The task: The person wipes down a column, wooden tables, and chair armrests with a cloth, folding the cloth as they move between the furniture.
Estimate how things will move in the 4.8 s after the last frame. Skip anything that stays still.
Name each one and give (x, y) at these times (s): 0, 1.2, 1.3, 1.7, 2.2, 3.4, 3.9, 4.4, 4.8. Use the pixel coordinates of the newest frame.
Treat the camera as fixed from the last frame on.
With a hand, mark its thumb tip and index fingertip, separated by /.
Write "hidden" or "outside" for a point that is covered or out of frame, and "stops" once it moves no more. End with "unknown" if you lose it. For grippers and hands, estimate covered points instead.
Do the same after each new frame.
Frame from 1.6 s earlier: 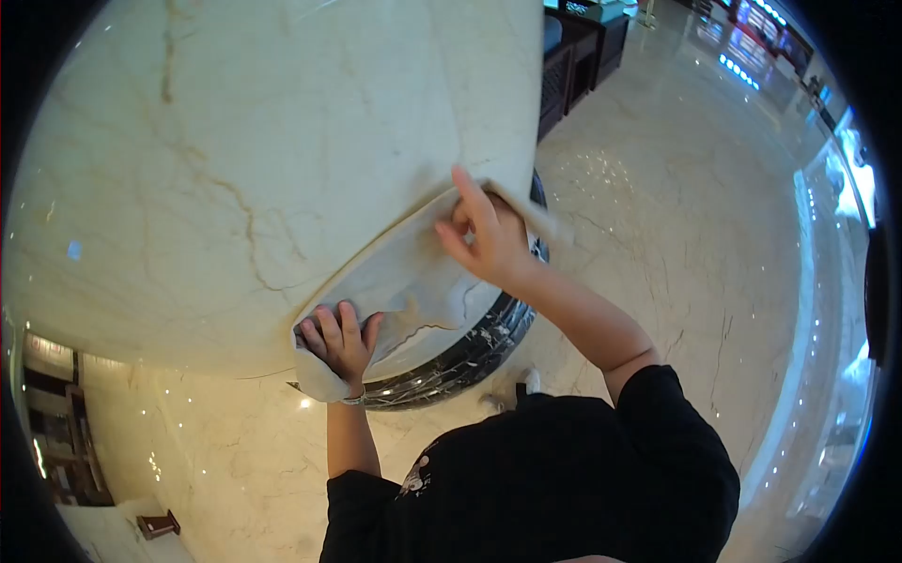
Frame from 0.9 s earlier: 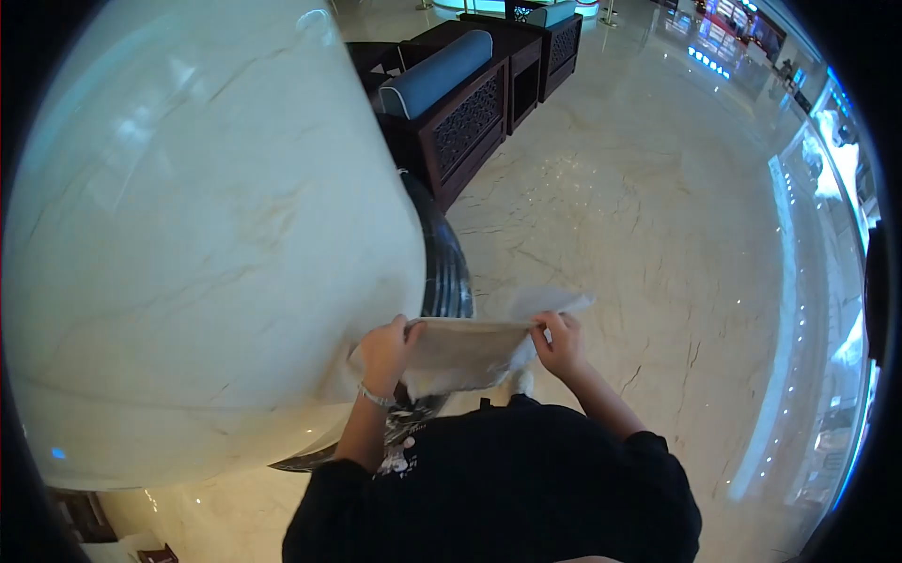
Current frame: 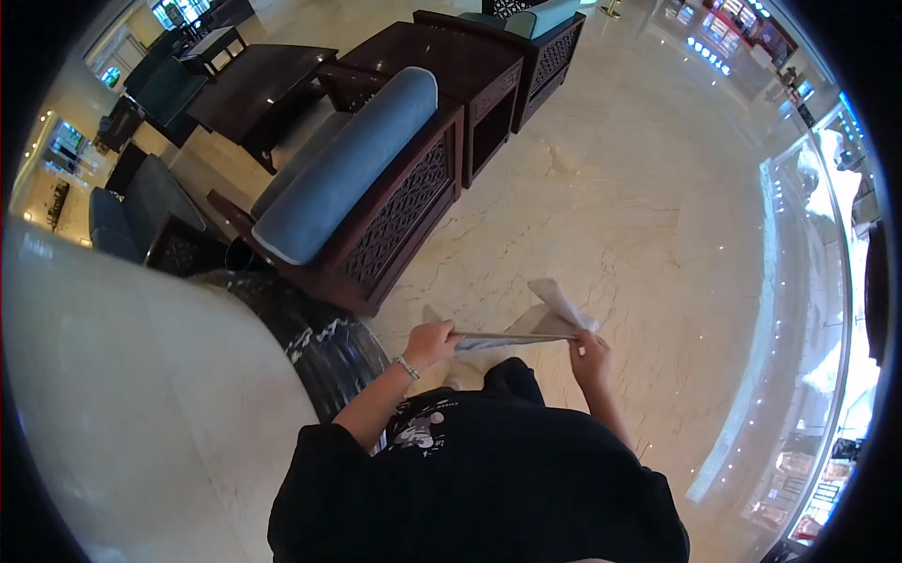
light beige cleaning cloth: (521, 329) (496, 41) (497, 30) (482, 16) (456, 17) (454, 60) (426, 58) (458, 63) (453, 65)
left hand: (461, 338)/(449, 335) (461, 59)/(457, 60) (465, 56)/(460, 56) (487, 40)/(481, 37) (441, 29)/(438, 37) (390, 75)/(390, 77) (386, 79)/(387, 80) stops
right hand: (569, 342)/(573, 340) (519, 34)/(522, 33) (506, 30)/(507, 28) outside outside (435, 67)/(434, 57) (406, 63)/(400, 55) (460, 78)/(449, 73) (451, 82)/(438, 78)

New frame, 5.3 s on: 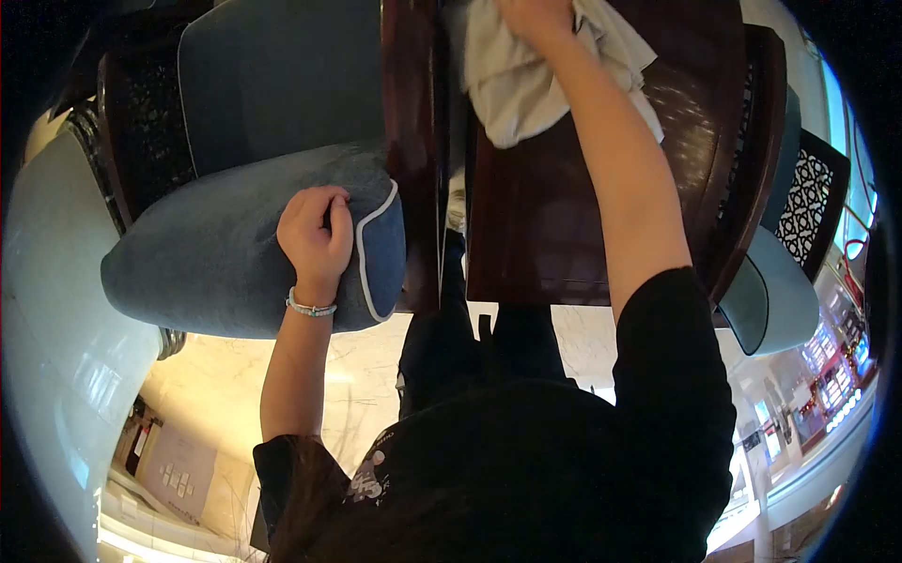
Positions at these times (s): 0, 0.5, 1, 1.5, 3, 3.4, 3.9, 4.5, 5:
light beige cleaning cloth: (550, 68) (561, 164) (635, 260) (666, 255) (698, 48) (693, 2) outside (709, 20) (704, 107)
left hand: (336, 198)/(341, 198) (339, 176)/(341, 175) (330, 175)/(339, 175) (464, 154)/(445, 134) (509, 105)/(475, 108) stops
right hand: outside (488, 171)/(491, 135) (616, 265)/(645, 248) (660, 246)/(690, 234) (689, 10)/outside outside outside outside (707, 75)/(718, 61)

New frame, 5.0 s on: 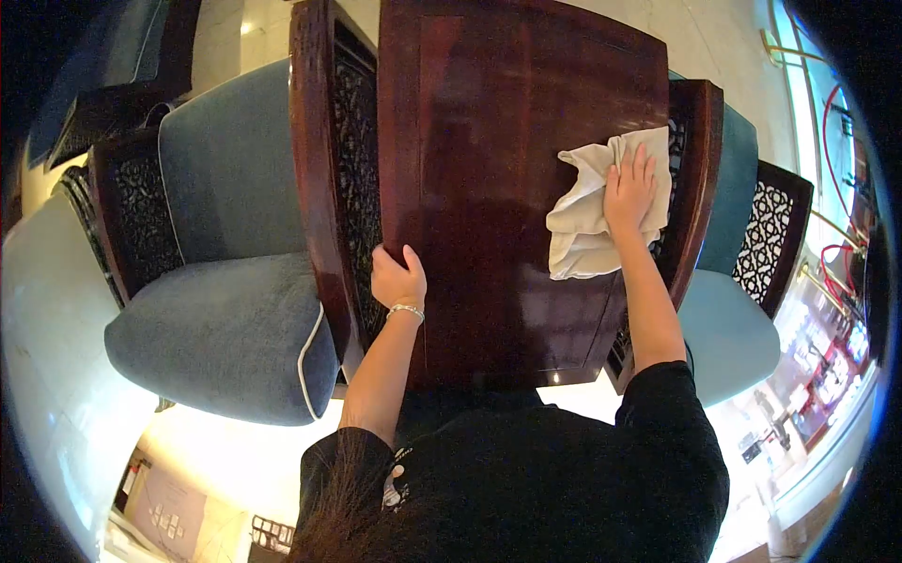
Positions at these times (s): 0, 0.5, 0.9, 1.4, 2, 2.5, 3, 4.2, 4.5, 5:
light beige cleaning cloth: (606, 204) (561, 79) (491, 91) (525, 258) (528, 396) (623, 487) (670, 458) (805, 339) (833, 288) (856, 201)
left hand: (406, 246)/(383, 246) (408, 247)/(381, 245) (407, 244)/(384, 244) (407, 244)/(387, 255) (429, 362)/(415, 347) (601, 493)/(616, 479) (665, 460)/(669, 449) (804, 346)/(804, 343) (840, 285)/(837, 283) unknown
right hand: (612, 168)/(627, 147) (517, 11)/outside (425, 83)/(416, 52) (470, 319)/(457, 296) (526, 438)/(523, 426) (621, 504)/(625, 492) (675, 462)/(677, 451) (810, 332)/(810, 321) (840, 281)/(836, 272) (851, 187)/(843, 182)

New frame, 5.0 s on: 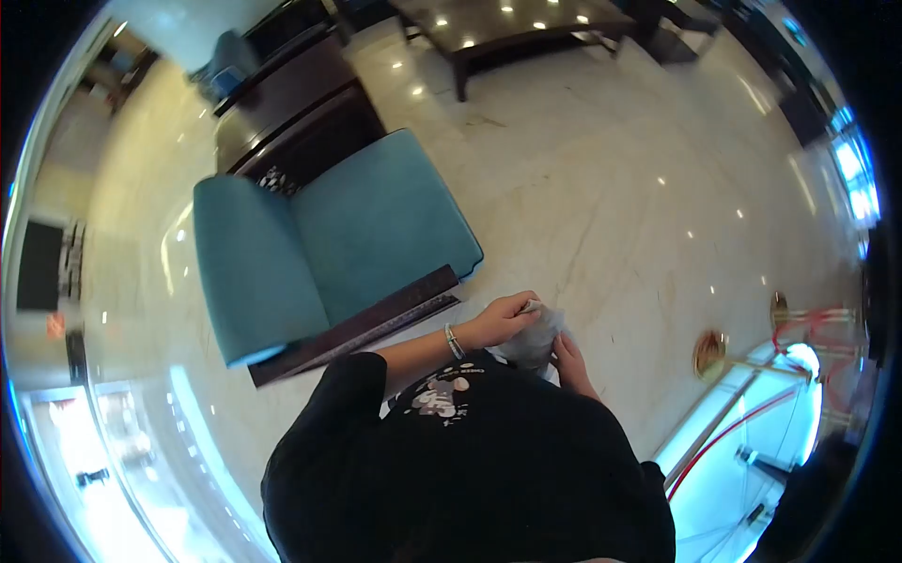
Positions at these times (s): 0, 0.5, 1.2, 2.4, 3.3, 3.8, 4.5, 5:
light beige cleaning cloth: (533, 338) (490, 168) (466, 12) outside (260, 65) (273, 70) (258, 77) (313, 40)
left hand: (536, 317)/(538, 315) (546, 143)/(542, 139) (469, 16)/(469, 13) (319, 52)/(320, 56) (282, 79)/(272, 88) stops
right hand: (556, 337)/(548, 332) (526, 190)/(521, 184) (458, 19)/(453, 25) outside (256, 69)/(250, 71) (269, 70)/(268, 72) (247, 80)/(248, 80) (311, 41)/(308, 43)

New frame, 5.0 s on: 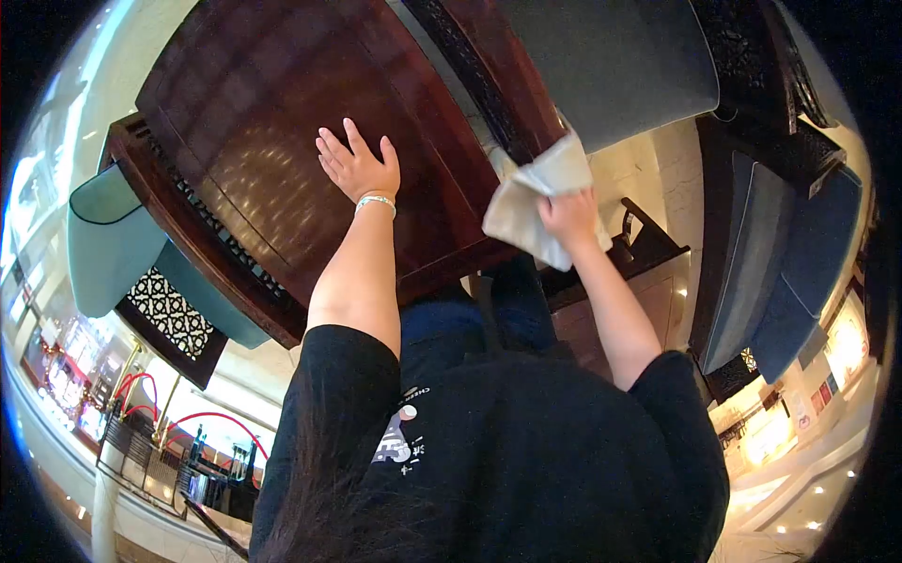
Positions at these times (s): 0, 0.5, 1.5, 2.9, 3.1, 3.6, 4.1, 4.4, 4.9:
light beige cleaning cloth: (543, 201) (557, 203) (446, 38) outside outside outside outside (465, 58) outside
right hand: (542, 196)/(548, 177) (549, 210)/(551, 189) (440, 23)/(450, 5) outside outside outside outside (468, 55)/(459, 28) outside

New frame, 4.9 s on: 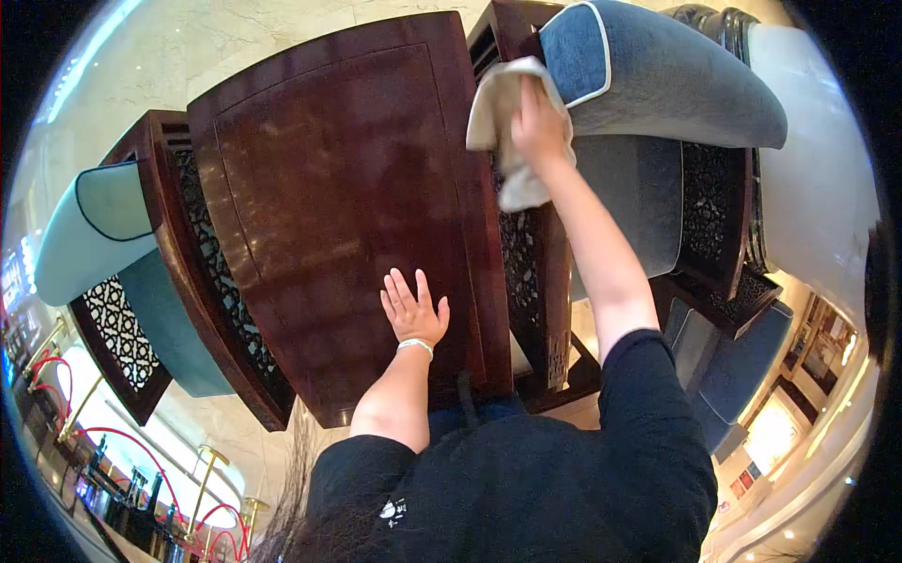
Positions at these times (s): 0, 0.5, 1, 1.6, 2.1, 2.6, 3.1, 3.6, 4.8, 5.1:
light beige cleaning cloth: (519, 129) (512, 107) (530, 175) (508, 62) (518, 109) (548, 269) (542, 206) (552, 357) (568, 372) (569, 380)
right hand: (518, 108)/(523, 78) (514, 101)/(514, 66) (554, 189)/(550, 164) (488, 21)/outside (502, 92)/(508, 54) (536, 270)/(537, 240) (528, 210)/(528, 181) (537, 362)/(542, 346) (545, 381)/(547, 375) (547, 383)/(550, 379)

